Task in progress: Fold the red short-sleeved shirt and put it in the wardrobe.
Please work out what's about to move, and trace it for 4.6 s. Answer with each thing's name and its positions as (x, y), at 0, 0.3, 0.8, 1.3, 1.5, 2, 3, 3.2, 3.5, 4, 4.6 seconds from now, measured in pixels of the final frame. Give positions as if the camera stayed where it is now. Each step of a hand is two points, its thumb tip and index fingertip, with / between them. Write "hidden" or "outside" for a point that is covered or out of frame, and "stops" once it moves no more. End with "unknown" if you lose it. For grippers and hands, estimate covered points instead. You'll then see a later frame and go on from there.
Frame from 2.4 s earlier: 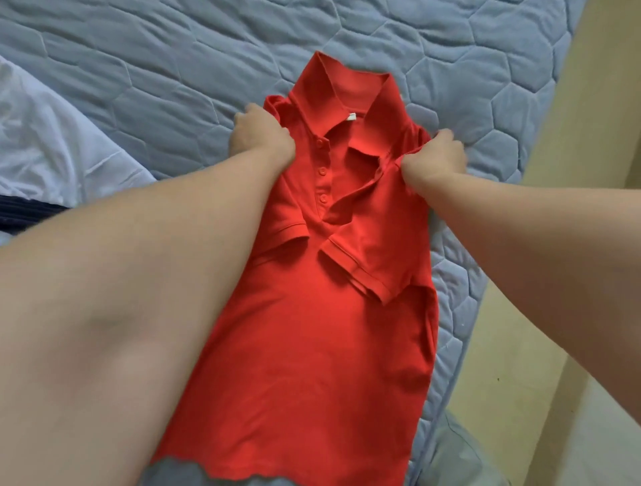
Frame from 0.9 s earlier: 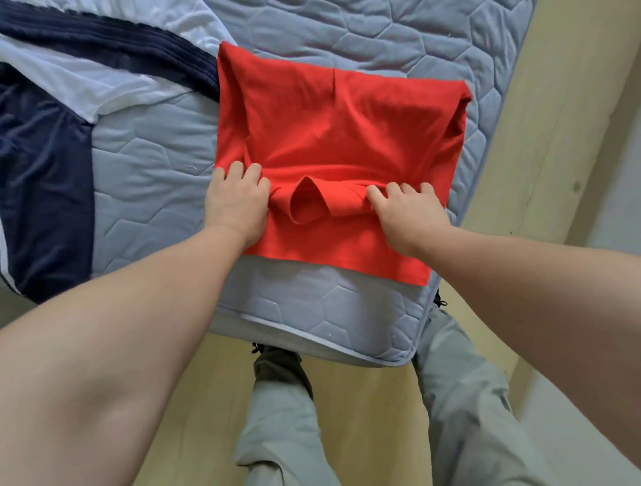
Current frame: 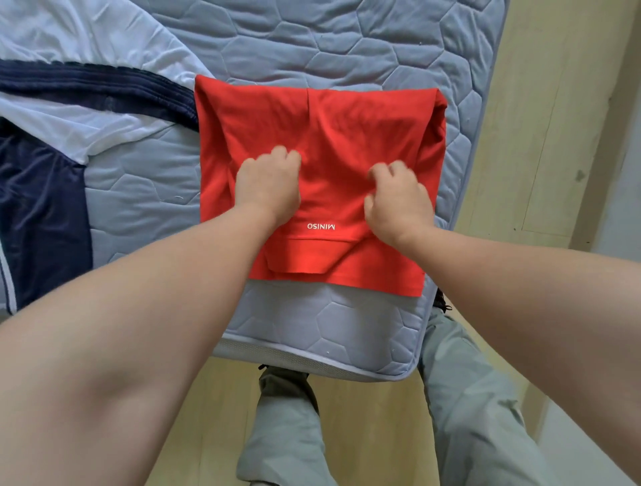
red short-sleeved polo shirt: (325, 185) (327, 183) (325, 179) (332, 181) (324, 179) (327, 177) (325, 177) (308, 177) (299, 172) (307, 159) (320, 185)
left hand: (286, 176)/(290, 167) (256, 114)/(259, 84) (214, 83)/(215, 77) (315, 109)/(310, 82) (414, 197)/(391, 186) (408, 257)/(398, 235) (351, 264)/(357, 250) (295, 240)/(290, 233) (247, 224)/(242, 222) (255, 214)/(243, 219) (289, 259)/(280, 247)
right hand: (372, 193)/(372, 176) (422, 98)/(445, 94) (457, 92)/(453, 99) (431, 89)/(431, 119) (425, 102)/(433, 116) (441, 107)/(444, 112) (406, 23)/(405, 42) (318, 48)/(328, 44) (275, 97)/(289, 77) (319, 182)/(351, 202) (344, 219)/(364, 219)

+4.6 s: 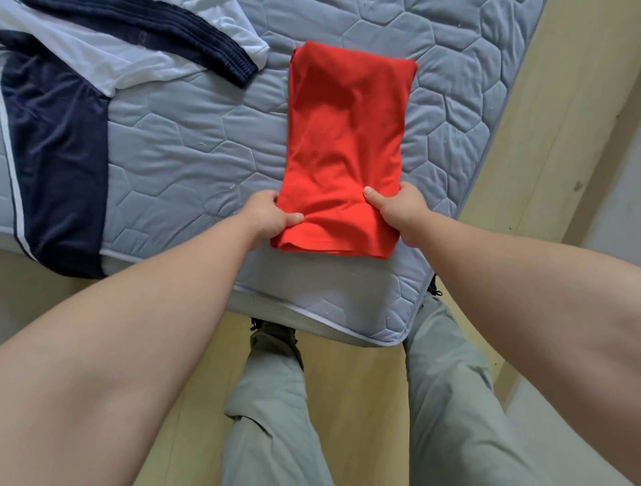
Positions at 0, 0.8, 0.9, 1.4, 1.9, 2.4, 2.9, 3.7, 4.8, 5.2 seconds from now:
red short-sleeved polo shirt: (344, 150) (350, 177) (349, 177) (350, 132) (347, 123) (352, 125) (362, 132) hidden hidden hidden
left hand: (304, 218)/(296, 207) (310, 208)/(337, 193) (315, 211)/(339, 196) (318, 137)/(317, 153) (313, 120)/(303, 119) (306, 116)/(279, 131) (344, 130)/(333, 151) unknown
right hand: (362, 187)/(379, 191) (394, 208)/(367, 189) (391, 215)/(363, 200) (383, 126)/(385, 139) (387, 103)/(390, 122) (402, 100)/(416, 123) (419, 111)/(408, 139) unknown

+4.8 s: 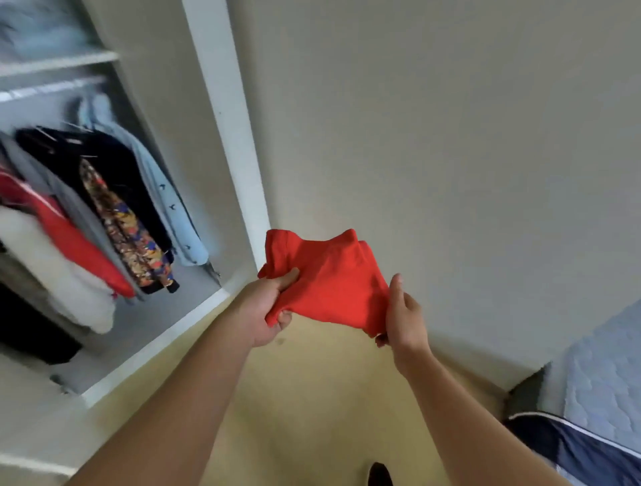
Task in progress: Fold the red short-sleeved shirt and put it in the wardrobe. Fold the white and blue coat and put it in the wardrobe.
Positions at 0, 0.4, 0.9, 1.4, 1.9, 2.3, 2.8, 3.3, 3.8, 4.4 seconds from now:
red short-sleeved polo shirt: (329, 281) (186, 207) (21, 154) outside outside outside outside outside hidden hidden
left hand: (303, 274)/(292, 280) (159, 209)/(158, 220) outside outside outside outside outside outside (35, 92)/(34, 87) (182, 133)/(197, 145)
right hand: (400, 277)/(378, 307) (248, 200)/(230, 230) (69, 156)/(73, 162) outside outside outside outside outside (32, 66)/(33, 69) (210, 99)/(234, 120)

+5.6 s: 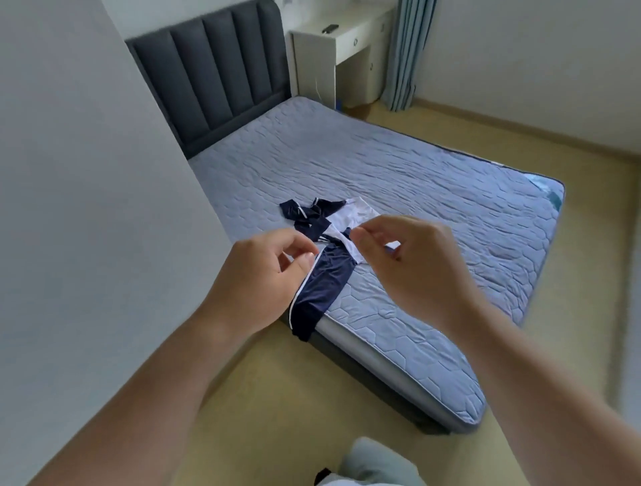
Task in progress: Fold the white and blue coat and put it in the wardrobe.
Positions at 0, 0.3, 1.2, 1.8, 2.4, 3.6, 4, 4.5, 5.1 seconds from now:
white and navy zip jacket: (333, 235) (333, 235) (333, 235) (348, 226) (337, 213) (341, 190) (365, 166) (386, 185) (380, 182)
left hand: (310, 254)/(316, 255) (322, 217)/(326, 213) (323, 242)/(326, 242) (323, 238)/(326, 238) (316, 200)/(320, 197) (356, 127)/(356, 133) (376, 116)/(385, 109) (392, 95)/(421, 92) (393, 71)/(409, 64)
right hand: (357, 230)/(355, 242) (348, 211)/(346, 219) (350, 254)/(352, 261) (348, 245)/(350, 247) (345, 177)/(344, 175) (351, 160)/(350, 165) (424, 170)/(454, 150) (441, 198)/(481, 164) (410, 186)/(413, 181)

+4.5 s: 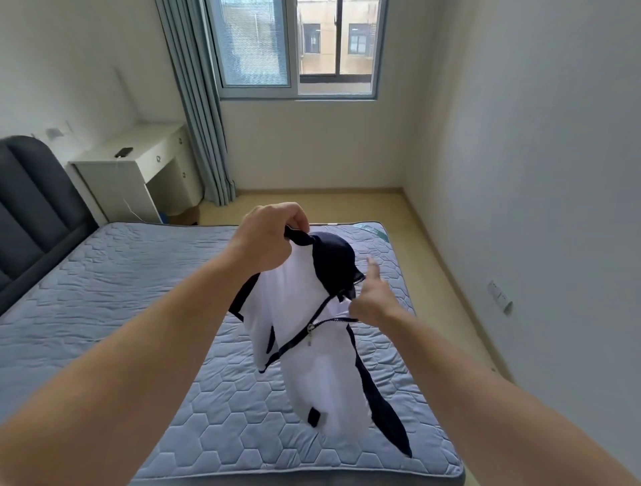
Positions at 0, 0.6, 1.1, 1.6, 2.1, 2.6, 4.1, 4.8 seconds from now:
white and navy zip jacket: (306, 321) (290, 315) (309, 317) (316, 329) (328, 343) (345, 373) (314, 346) (318, 360)
left hand: (274, 236)/(305, 230) (260, 212)/(275, 203) (232, 243)/(241, 241) (270, 266)/(260, 261) (266, 263)/(259, 260) (311, 332)/(285, 341) (309, 359)/(308, 360) (388, 404)/(367, 396)
right hand: (358, 306)/(368, 260) (324, 307)/(322, 299) (350, 276)/(357, 268) (358, 286)/(380, 277) (351, 276)/(396, 280) (382, 352)/(402, 353) (369, 354)/(368, 353) (370, 365)/(370, 366)

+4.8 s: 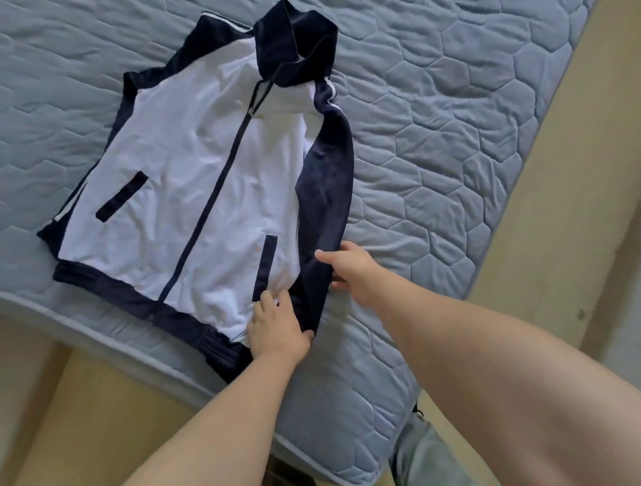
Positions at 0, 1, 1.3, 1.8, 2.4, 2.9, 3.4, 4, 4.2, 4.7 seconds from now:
white and navy zip jacket: (215, 195) (217, 208) (219, 213) (219, 198) (193, 199) (210, 181) (219, 168) (233, 174) (232, 173) (239, 170)
left hand: (315, 330)/(288, 298) (337, 311)/(355, 314) (377, 339)/(390, 348) (331, 294)/(353, 309) (162, 281)/(175, 292) (321, 202)/(316, 211) (332, 181)/(327, 187) (390, 208)/(375, 215) (390, 225)/(376, 208) (282, 219)/(224, 204)
right hand: (318, 254)/(321, 252) (363, 229)/(353, 256) (339, 237)/(340, 258) (408, 224)/(404, 220) (229, 224)/(238, 203) (349, 145)/(336, 119) (346, 83)/(330, 93) (399, 107)/(387, 108) (396, 105)/(381, 107) (359, 152)/(348, 141)

